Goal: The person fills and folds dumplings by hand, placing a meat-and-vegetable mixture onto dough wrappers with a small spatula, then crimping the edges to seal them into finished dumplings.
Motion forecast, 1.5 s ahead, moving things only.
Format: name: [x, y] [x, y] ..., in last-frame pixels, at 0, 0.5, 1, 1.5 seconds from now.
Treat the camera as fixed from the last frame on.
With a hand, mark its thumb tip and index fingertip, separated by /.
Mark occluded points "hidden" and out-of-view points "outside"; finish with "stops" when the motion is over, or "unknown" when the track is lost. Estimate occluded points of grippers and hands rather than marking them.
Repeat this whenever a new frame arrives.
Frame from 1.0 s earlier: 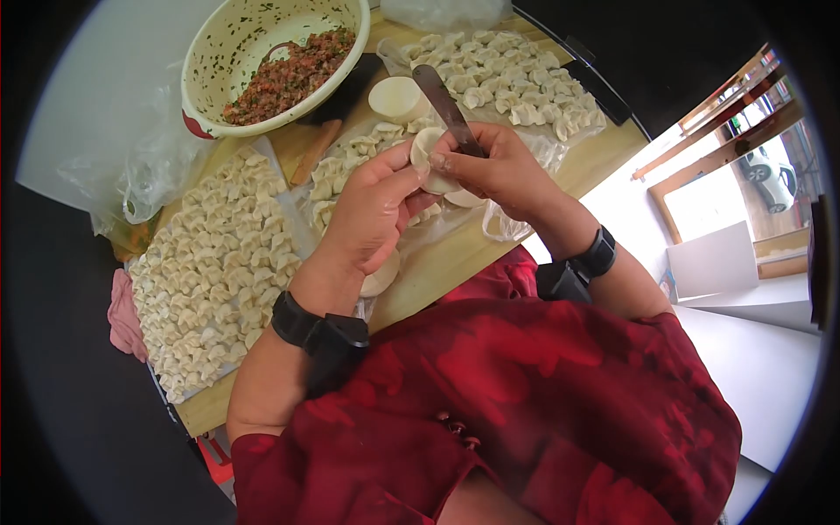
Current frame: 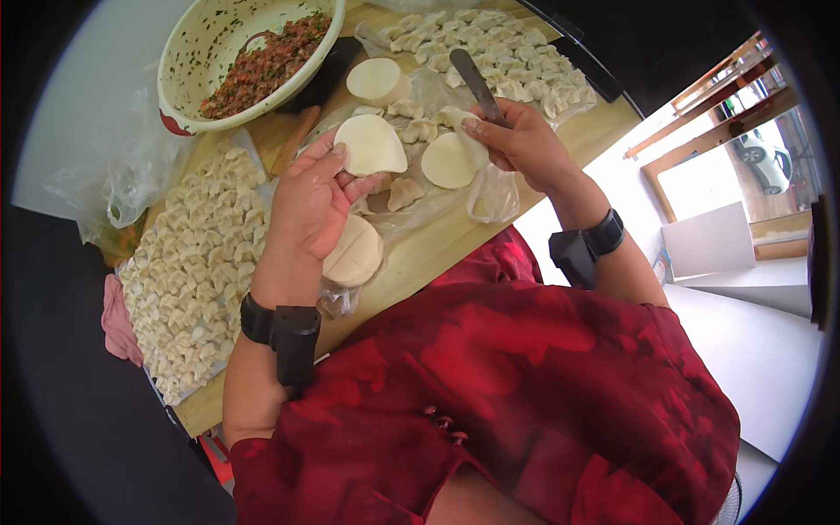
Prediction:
small dark spatula: [476, 87] [402, 127] [411, 104] [422, 110]
round dough wrapper: [370, 144] [385, 145] [398, 141] [414, 151]
left hand: [342, 145]/[354, 129] [367, 142]/[378, 125] [386, 150]/[395, 125] [405, 157]/[401, 134]
right hand: [468, 122]/[469, 124] [412, 164]/[415, 149] [414, 152]/[417, 152] [420, 164]/[430, 144]

